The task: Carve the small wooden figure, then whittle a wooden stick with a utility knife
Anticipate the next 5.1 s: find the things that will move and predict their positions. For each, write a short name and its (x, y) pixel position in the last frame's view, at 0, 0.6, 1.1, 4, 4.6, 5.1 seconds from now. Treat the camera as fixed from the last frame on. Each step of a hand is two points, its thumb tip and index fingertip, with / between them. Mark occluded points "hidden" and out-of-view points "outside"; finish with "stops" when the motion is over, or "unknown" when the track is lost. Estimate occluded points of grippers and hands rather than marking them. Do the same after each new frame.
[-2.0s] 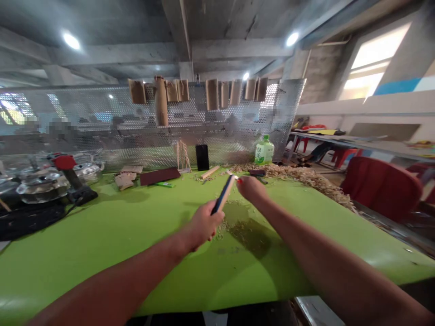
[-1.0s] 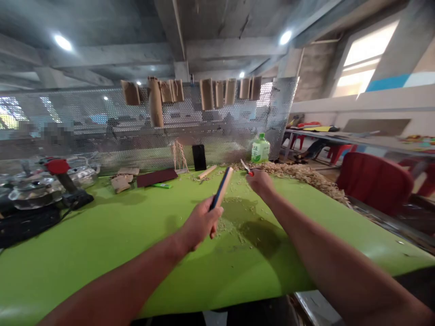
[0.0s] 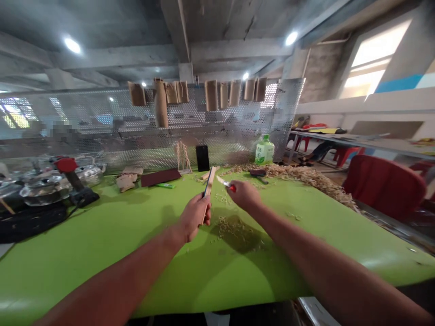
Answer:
wooden stick: (208, 187) (229, 196) (211, 190) (216, 186) (224, 179) (213, 179)
red utility knife: (230, 187) (246, 175) (222, 196) (256, 169) (249, 171) (240, 175)
small dark sandpaper piece: (258, 173) (258, 173) (258, 173) (247, 170) (197, 176) (138, 184)
left hand: (211, 196)/(212, 202) (225, 210)/(224, 202) (214, 203)/(215, 200) (215, 202)/(217, 197) (212, 204)/(224, 195) (212, 195)/(212, 197)
right hand: (230, 188)/(232, 192) (246, 181)/(245, 183) (224, 196)/(225, 200) (256, 175)/(256, 176) unknown

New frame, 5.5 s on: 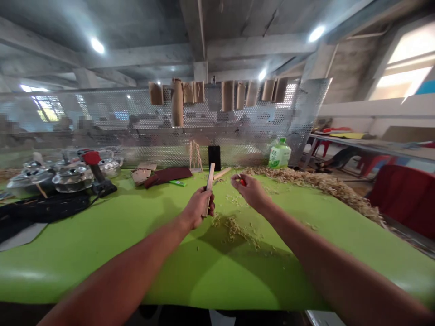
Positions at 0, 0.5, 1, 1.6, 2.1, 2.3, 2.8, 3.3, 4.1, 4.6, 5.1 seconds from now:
wooden stick: (209, 187) (223, 189) (233, 194) (226, 190) (220, 189) (224, 191) (231, 190) (226, 189) (227, 190) (219, 185) (216, 185)
red utility knife: (242, 181) (232, 198) (260, 177) (235, 192) (239, 188) (232, 195) (262, 175) (234, 191) (234, 192) (258, 175) (249, 183)
left hand: (214, 191)/(212, 192) (227, 200)/(226, 204) (235, 211)/(236, 208) (229, 205)/(230, 203) (225, 198)/(222, 203) (229, 200)/(225, 203) (234, 205)/(232, 207) (229, 201)/(229, 201) (230, 202)/(229, 203) (224, 197)/(223, 200) (220, 196)/(217, 200)
right hand: (232, 180)/(235, 184) (235, 200)/(232, 203) (261, 183)/(258, 182) (240, 193)/(238, 195) (242, 191)/(238, 191) (235, 196)/(233, 199) (262, 180)/(259, 180) (237, 193)/(236, 196) (237, 195)/(235, 197) (261, 179)/(258, 180) (248, 188)/(245, 186)

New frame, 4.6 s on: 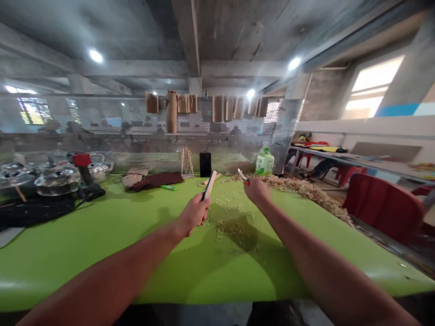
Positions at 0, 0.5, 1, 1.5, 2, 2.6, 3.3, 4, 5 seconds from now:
wooden stick: (209, 188) (206, 188) (209, 192) (213, 192) (213, 192) (221, 194) (225, 196) (215, 197) (226, 196)
red utility knife: (245, 180) (237, 188) (229, 194) (222, 199) (233, 186) (254, 178) (244, 181) (227, 188) (252, 182)
left hand: (213, 200)/(212, 203) (209, 199)/(206, 203) (210, 200)/(209, 203) (216, 202)/(215, 205) (216, 203)/(215, 207) (221, 206)/(221, 206) (223, 208)/(223, 210) (218, 208)/(218, 211) (224, 210)/(225, 211)
right hand: (247, 184)/(246, 185) (236, 192)/(233, 191) (227, 198)/(224, 199) (224, 200)/(223, 203) (236, 191)/(234, 191) (252, 184)/(250, 185) (245, 188)/(243, 188) (232, 193)/(231, 195) (250, 187)/(249, 187)

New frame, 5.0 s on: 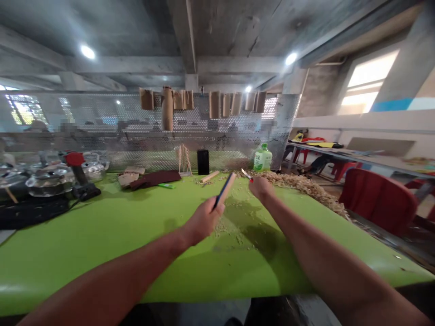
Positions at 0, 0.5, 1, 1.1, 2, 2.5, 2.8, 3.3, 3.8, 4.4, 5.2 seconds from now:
wooden stick: (224, 193) (211, 192) (210, 189) (210, 188) (211, 188) (219, 190) (210, 201) (206, 196) (207, 195) (208, 200) (232, 203)
red utility knife: (249, 178) (222, 190) (225, 187) (220, 191) (219, 192) (248, 179) (238, 193) (232, 184) (218, 194) (237, 179) (242, 176)
left hand: (222, 208)/(222, 208) (214, 203)/(213, 207) (212, 199)/(212, 203) (212, 198)/(211, 203) (213, 197)/(211, 204) (219, 202)/(220, 208) (210, 196)/(215, 205) (209, 193)/(208, 203) (216, 202)/(213, 198) (216, 205)/(216, 200) (227, 214)/(228, 208)
right hand: (248, 183)/(247, 184) (225, 192)/(224, 195) (228, 190)/(226, 192) (222, 195)/(221, 197) (223, 195)/(221, 198) (240, 179)/(240, 179) (229, 177)/(224, 186) (222, 185)/(223, 190) (220, 196)/(219, 199) (239, 182)/(238, 183) (244, 183)/(243, 185)

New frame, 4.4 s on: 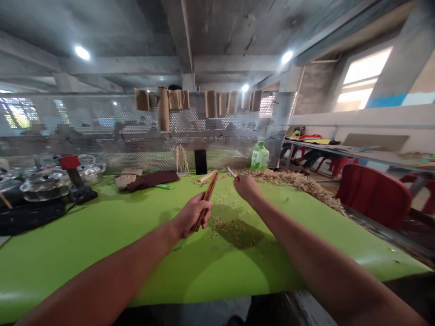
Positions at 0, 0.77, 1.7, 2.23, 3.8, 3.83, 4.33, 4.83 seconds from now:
wooden stick: (207, 199) (230, 202) (228, 201) (205, 198) (229, 200) (222, 195) (205, 193) (232, 205)
red utility knife: (236, 177) (241, 174) (239, 176) (214, 197) (248, 175) (247, 175) (214, 195) hidden
left hand: (214, 204)/(214, 199) (226, 213)/(227, 207) (228, 216)/(226, 212) (212, 203)/(211, 201) (229, 217)/(228, 211) (225, 214)/(225, 209) (211, 202)/(210, 199) (228, 217)/(229, 210)
right hand: (238, 181)/(236, 182) (243, 181)/(242, 183) (242, 183)/(241, 186) (218, 199)/(217, 203) (248, 182)/(248, 184) (247, 182)/(247, 184) (218, 197)/(217, 201) unknown

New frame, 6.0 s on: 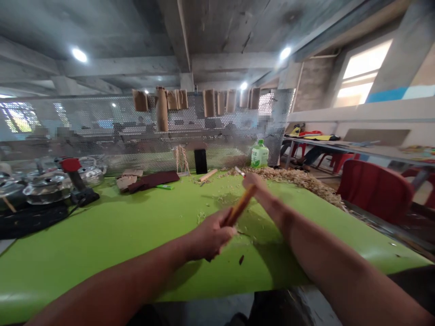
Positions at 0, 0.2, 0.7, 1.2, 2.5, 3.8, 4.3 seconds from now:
wooden stick: (238, 209) (209, 195) (209, 194) (233, 200) (240, 205) (237, 204) (210, 195)
red utility knife: (242, 174) (237, 177) (219, 191) (248, 173) (252, 173) hidden (219, 189)
left hand: (230, 222)/(232, 212) (216, 205)/(217, 198) (215, 204)/(215, 201) (230, 220)/(231, 209) (231, 220)/(232, 211) (234, 218)/(233, 208) (217, 203)/(215, 202)
right hand: (244, 181)/(243, 182) (240, 180)/(238, 181) (223, 192)/(222, 196) (248, 180)/(248, 182) (249, 181)/(248, 182) unknown

